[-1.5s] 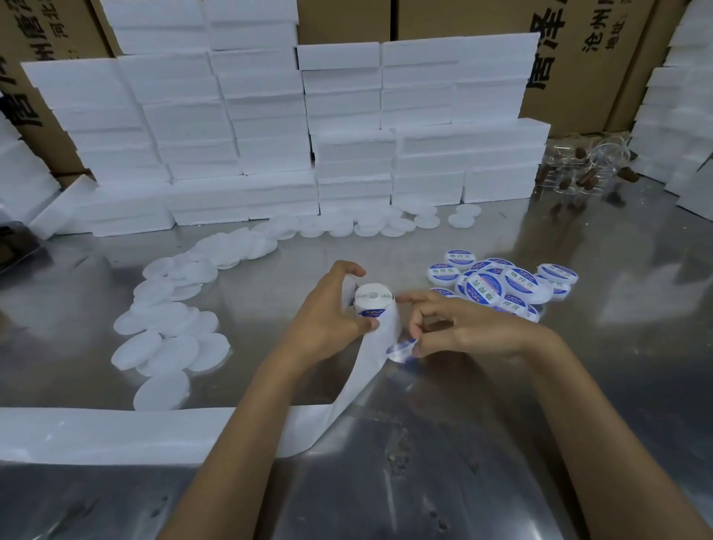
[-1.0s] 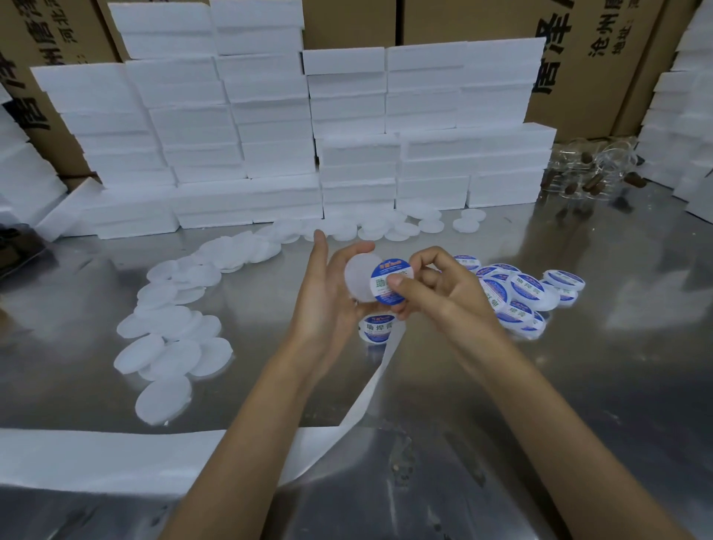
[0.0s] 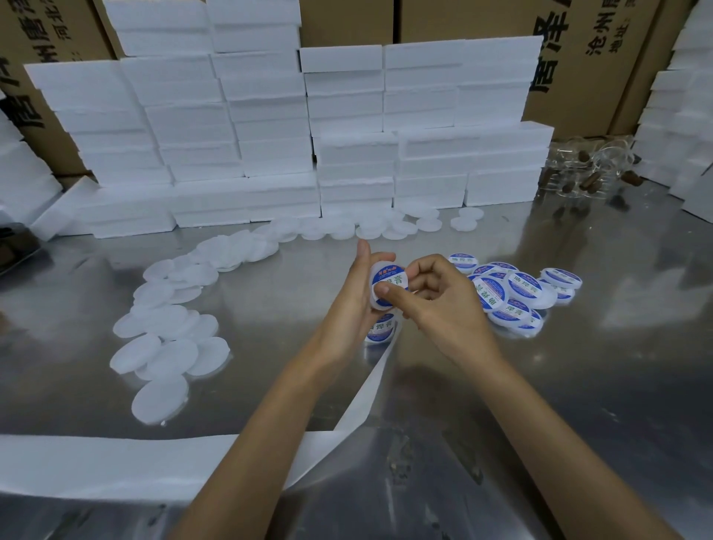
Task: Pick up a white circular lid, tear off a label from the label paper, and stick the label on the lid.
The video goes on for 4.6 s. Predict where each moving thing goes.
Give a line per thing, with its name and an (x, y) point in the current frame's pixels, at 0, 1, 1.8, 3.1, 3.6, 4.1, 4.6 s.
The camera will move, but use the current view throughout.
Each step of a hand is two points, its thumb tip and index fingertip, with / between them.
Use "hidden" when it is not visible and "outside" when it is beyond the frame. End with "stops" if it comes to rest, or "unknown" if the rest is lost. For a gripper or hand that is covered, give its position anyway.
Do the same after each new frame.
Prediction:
white circular lid: (387, 284) (393, 287) (401, 292) hidden (497, 329) stops
white circular lid: hidden hidden hidden hidden hidden (198, 273) (338, 279)
round blue and white label: (389, 285) (394, 287) (401, 292) hidden (497, 329) stops
left hand: (362, 241)/(400, 259) (399, 295)/(398, 257) (404, 307)/(405, 265) (328, 282)/(350, 268) (221, 252)/(218, 246) (206, 277)/(185, 270) (341, 284)/(351, 258)
right hand: (377, 284)/(402, 277) (413, 264)/(421, 303) (416, 264)/(432, 314) (478, 268)/(489, 304) (401, 294)/(402, 305) (414, 298)/(393, 288) (397, 322)/(388, 288)

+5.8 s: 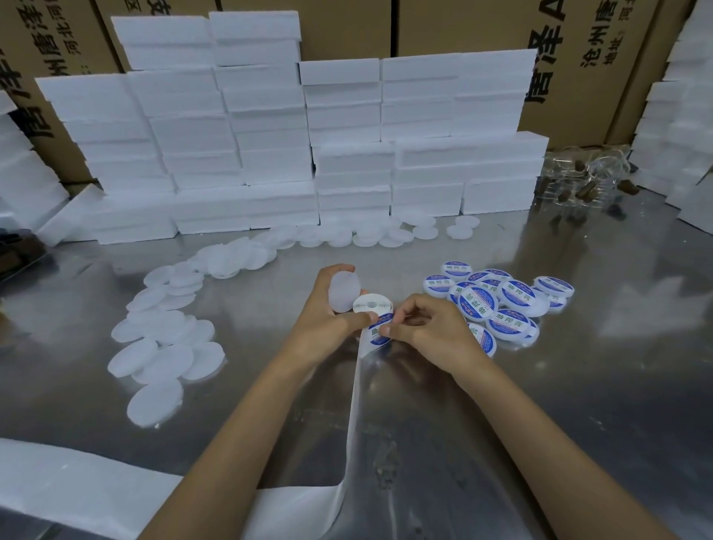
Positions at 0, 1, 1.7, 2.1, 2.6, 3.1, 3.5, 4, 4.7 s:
label roll with backing strip: (373, 318) (363, 318) (358, 329) stops
white circular lid: (344, 291) (339, 291) (382, 287) (381, 288) (382, 284) (385, 301) (375, 300) (376, 301) (381, 294)
round blue and white label: (382, 330) (402, 334) (387, 287) (383, 288) (382, 284) (385, 301) (375, 300) (377, 301) (381, 294)
left hand: (382, 319)/(359, 271) (365, 299)/(352, 269) (344, 254)/(390, 256) (356, 260)/(393, 264) (347, 256)/(391, 254) (388, 316)/(391, 269) (365, 275)/(374, 273) (377, 295)/(378, 273) (377, 307)/(380, 266)
right hand: (381, 330)/(393, 322) (397, 322)/(414, 329) (380, 285)/(402, 289) (373, 285)/(399, 291) (384, 278)/(410, 315) (405, 275)/(409, 305) (360, 313)/(410, 310) (396, 279)/(411, 310) (401, 282)/(420, 316)

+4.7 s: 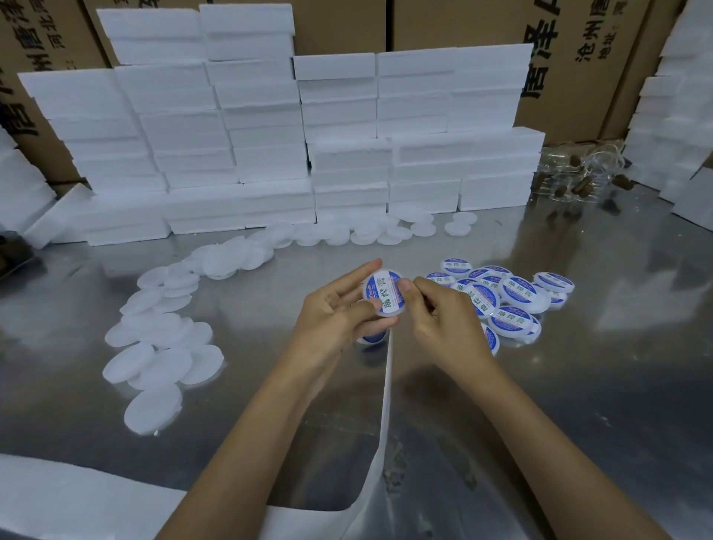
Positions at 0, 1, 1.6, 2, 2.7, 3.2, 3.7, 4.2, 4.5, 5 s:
label roll with backing strip: (372, 334) (372, 334) (372, 334) (372, 334) (370, 328) (372, 326) (369, 327) (364, 322) (362, 318) (368, 329)
white circular lid: (384, 293) (483, 298) stops
white circular lid: hidden hidden (263, 313) (274, 301) (335, 304) (346, 302) (345, 303) (339, 299) (341, 300) (335, 273)
round blue and white label: (384, 293) (483, 297) stops
round blue and white label: hidden hidden hidden hidden hidden (379, 332) (376, 335) (378, 334) (397, 338) (376, 295)
left hand: (380, 306)/(382, 265) (236, 323)/(236, 305) (270, 315)/(265, 314) (294, 313)/(272, 278) (371, 301)/(353, 286) (375, 317)/(364, 286) (375, 317)/(364, 288) (374, 305)/(355, 278) (373, 306)/(356, 281) (294, 244)/(343, 246)
right hand: (403, 281)/(424, 315) (417, 291)/(434, 324) (415, 296)/(436, 329) (414, 299)/(401, 288) (380, 334)/(377, 312) (372, 338)/(380, 315) (368, 342)/(381, 322) (369, 341)/(390, 335) (385, 340)/(410, 338) (376, 295)/(393, 299)

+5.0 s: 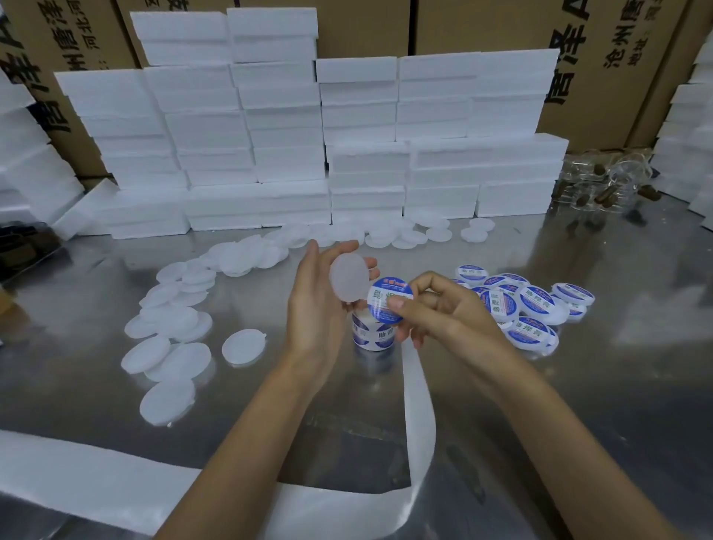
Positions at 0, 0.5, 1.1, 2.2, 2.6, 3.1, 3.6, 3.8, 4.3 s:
white circular lid: (350, 276) (387, 291) (386, 284) (398, 309) (402, 313) (400, 299) (496, 287) (497, 297) (500, 297)
round blue and white label: (390, 299) (392, 294) (387, 284) (398, 309) (402, 313) (400, 299) (496, 287) (497, 297) (500, 296)
left hand: (310, 246)/(358, 249) (349, 254)/(399, 264) (350, 255)/(396, 259) (387, 279)/(390, 290) (407, 312)/(406, 287) (385, 287)/(386, 282) (358, 290)/(378, 281) (345, 293)/(371, 282) (271, 332)/(257, 317)
right hand: (390, 300)/(407, 304) (386, 295)/(406, 302) (376, 296)/(415, 300) (379, 313)/(422, 321) (418, 280)/(421, 315) (407, 290)/(428, 322) (516, 280)/(513, 321) (521, 293)/(523, 330) (442, 289)/(457, 330)

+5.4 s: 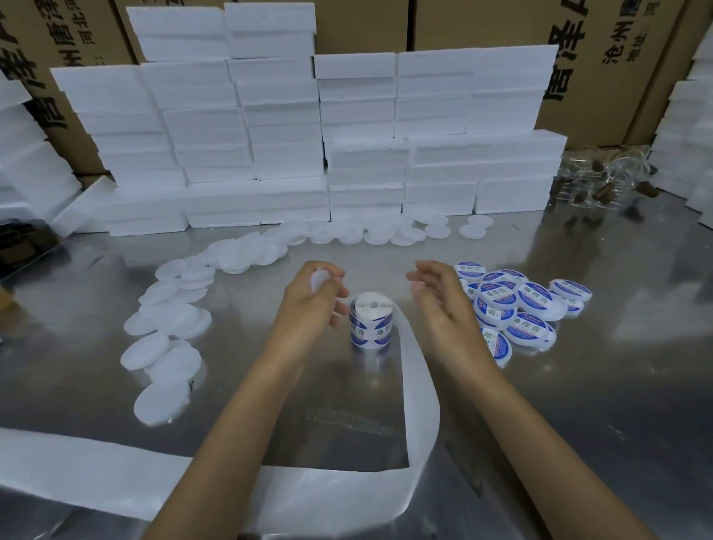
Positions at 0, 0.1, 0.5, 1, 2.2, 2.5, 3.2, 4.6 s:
label roll with backing strip: (371, 321) (371, 321) (371, 321) (394, 322) (392, 319) (389, 317) (385, 319) (385, 322)
white circular lid: (320, 281) (317, 286) (331, 300) (350, 292) (370, 281) (366, 282) (361, 285) (350, 298)
round blue and white label: hidden hidden hidden (388, 327) (393, 326) (391, 327) (390, 331) (443, 310)
left hand: (331, 283)/(342, 276) (337, 288)/(334, 283) (357, 306)/(347, 299) (397, 303)/(362, 295) (401, 312)/(381, 290) (400, 310)/(379, 289) (400, 310)/(376, 290) (392, 308)/(361, 294)
right hand: (412, 284)/(412, 263) (410, 294)/(408, 275) (398, 313)/(386, 303) (370, 342)/(393, 310) (375, 334)/(413, 333) (373, 336)/(403, 323) (388, 334)/(399, 319) (441, 302)/(449, 303)

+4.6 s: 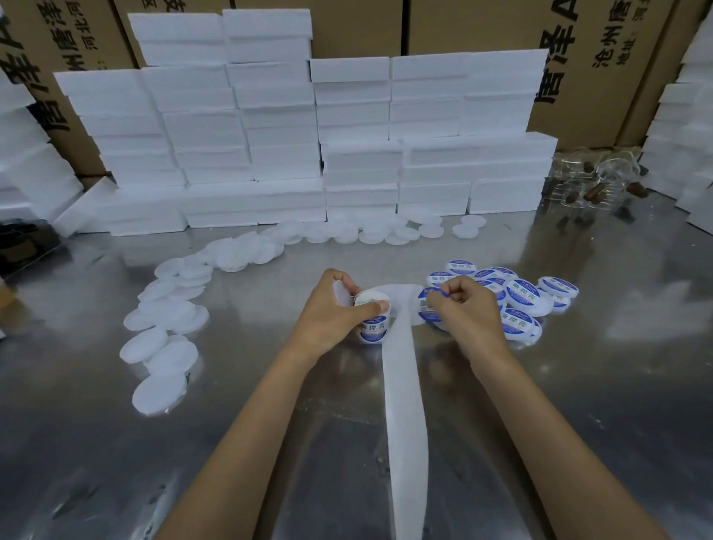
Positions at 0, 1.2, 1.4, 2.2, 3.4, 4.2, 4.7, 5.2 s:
white circular lid: (341, 293) (383, 277) (392, 281) (394, 286) (394, 281) (397, 286) (390, 283) (461, 273)
round blue and white label: (432, 305) (394, 284) (403, 283) (395, 287) (394, 281) (397, 286) (390, 283) (461, 273)
left hand: (383, 304)/(353, 291) (368, 263)/(394, 261) (383, 270)/(404, 265) (388, 266)/(408, 264) (391, 269)/(407, 258) (387, 275)/(367, 282) (383, 274)/(381, 266) (353, 279)/(363, 262)
right hand: (430, 298)/(438, 299) (401, 282)/(402, 278) (399, 280)/(409, 277) (389, 281)/(417, 271) (412, 277)/(420, 304) (414, 275)/(424, 303) (393, 286)/(422, 317) (473, 270)/(486, 304)

